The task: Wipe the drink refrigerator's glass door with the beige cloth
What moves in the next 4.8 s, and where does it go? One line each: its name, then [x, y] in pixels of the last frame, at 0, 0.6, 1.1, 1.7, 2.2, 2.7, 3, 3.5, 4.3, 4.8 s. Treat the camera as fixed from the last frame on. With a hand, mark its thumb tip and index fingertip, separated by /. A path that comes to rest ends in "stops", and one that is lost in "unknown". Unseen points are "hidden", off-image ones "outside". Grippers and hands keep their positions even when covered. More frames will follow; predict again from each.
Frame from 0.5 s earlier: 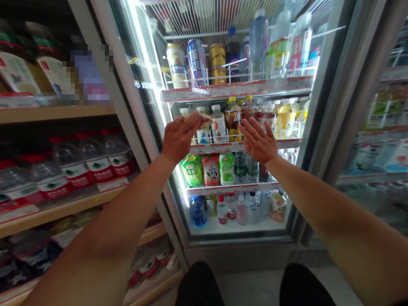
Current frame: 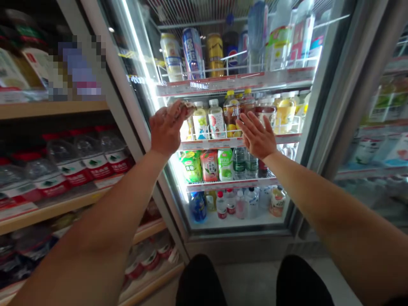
beige cloth: [180, 110] [194, 145] [206, 144] [197, 77] [204, 118] [216, 144] [206, 132] [213, 148] [178, 128] [184, 107]
left hand: [180, 126]/[188, 112] [188, 148]/[202, 143] [198, 147]/[210, 145] [195, 99]/[200, 83] [197, 130]/[208, 120] [211, 149]/[221, 145] [205, 147]/[214, 138] [208, 158]/[218, 153] [175, 143]/[186, 132] [181, 126]/[189, 112]
right hand: [244, 135]/[237, 119] [243, 135]/[236, 119] [251, 129]/[254, 108] [250, 130]/[254, 108] [250, 131]/[254, 109] stops

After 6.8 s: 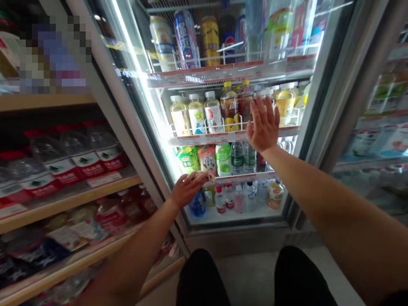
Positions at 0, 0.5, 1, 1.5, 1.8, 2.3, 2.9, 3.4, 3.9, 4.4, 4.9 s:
beige cloth: [203, 177] [182, 162] [191, 138] [218, 113] [221, 109] [219, 102] [208, 117] [209, 93] [208, 90] [212, 95] [209, 105]
left hand: [198, 182]/[206, 181] [180, 167]/[189, 161] [188, 146]/[198, 140] [206, 125]/[221, 112] [211, 120]/[197, 92] [180, 125]/[170, 105] [181, 127]/[170, 105] stops
right hand: [249, 123]/[250, 101] [249, 123]/[250, 101] [249, 123]/[250, 102] [249, 122]/[251, 100] [216, 133]/[198, 114] [215, 116]/[203, 111] [203, 128]/[196, 131] [204, 108]/[193, 109] [201, 106]/[191, 102] [207, 107]/[195, 92] [204, 117]/[193, 107]

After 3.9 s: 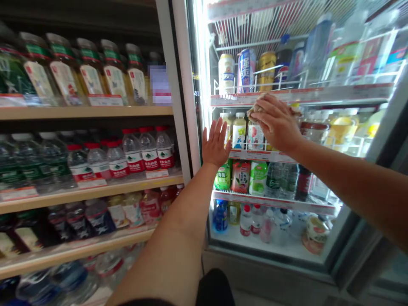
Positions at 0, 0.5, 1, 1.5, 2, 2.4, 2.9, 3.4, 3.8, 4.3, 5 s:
beige cloth: [268, 110] [272, 116] [267, 124] [266, 136] [274, 123] [265, 114] [280, 109] [294, 133] [302, 153] [280, 176] [255, 148]
right hand: [258, 124]/[249, 120] [264, 125]/[256, 112] [259, 134]/[250, 124] [259, 142]/[248, 136] [262, 135]/[251, 130] [257, 121]/[246, 113] [269, 119]/[261, 116] [289, 142]/[279, 137] [296, 162]/[286, 155] [276, 183]/[264, 180] [251, 162]/[239, 157]

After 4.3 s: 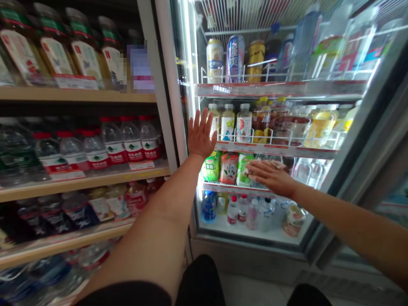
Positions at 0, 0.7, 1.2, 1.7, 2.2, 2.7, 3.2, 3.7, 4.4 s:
beige cloth: [263, 167] [239, 140] [235, 131] [217, 108] [212, 122] [222, 124] [230, 130] [231, 122] [241, 124]
left hand: [215, 132]/[212, 112] [215, 132]/[213, 114] [215, 132]/[212, 114] [218, 134]/[209, 114] [213, 133]/[210, 117] [216, 131]/[223, 114] [235, 108]/[244, 91] [239, 96]/[244, 76] [253, 111]/[270, 101]
right hand: [259, 174]/[247, 172] [236, 154]/[224, 149] [232, 135]/[220, 134] [209, 119]/[202, 104] [256, 123]/[254, 101] [270, 133]/[267, 113] [272, 133]/[268, 112] [286, 124]/[292, 102] [286, 125]/[291, 104]

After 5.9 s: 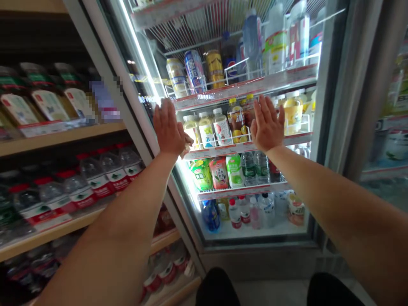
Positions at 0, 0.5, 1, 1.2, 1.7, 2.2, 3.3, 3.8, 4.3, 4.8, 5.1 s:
beige cloth: [182, 139] [196, 150] [192, 160] [181, 142] [201, 144] [206, 154] [195, 157] [205, 154] [187, 162] [202, 171] [211, 165]
left hand: [180, 124]/[172, 104] [200, 143]/[208, 129] [199, 147]/[209, 135] [180, 127]/[177, 107] [204, 128]/[212, 110] [209, 141]/[221, 130] [196, 139]/[198, 122] [208, 141]/[212, 123] [188, 149]/[186, 131] [205, 158]/[208, 142] [215, 155]/[220, 139]

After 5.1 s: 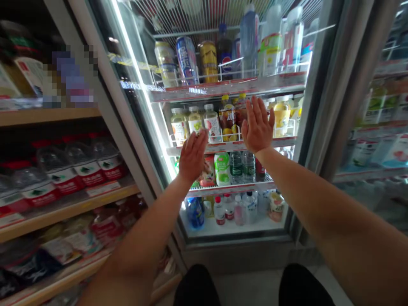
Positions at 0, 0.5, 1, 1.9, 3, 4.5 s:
beige cloth: [199, 164] [185, 172] [182, 177] [227, 180] [253, 186] [246, 182]
left hand: [203, 154]/[209, 138] [186, 160]/[187, 145] [182, 164]/[174, 148] [228, 178]/[232, 161] unknown
right hand: [245, 123]/[245, 100] [245, 124]/[245, 101] [245, 123]/[246, 101] [230, 178]/[224, 165] [255, 188]/[245, 184] [250, 188]/[240, 182]

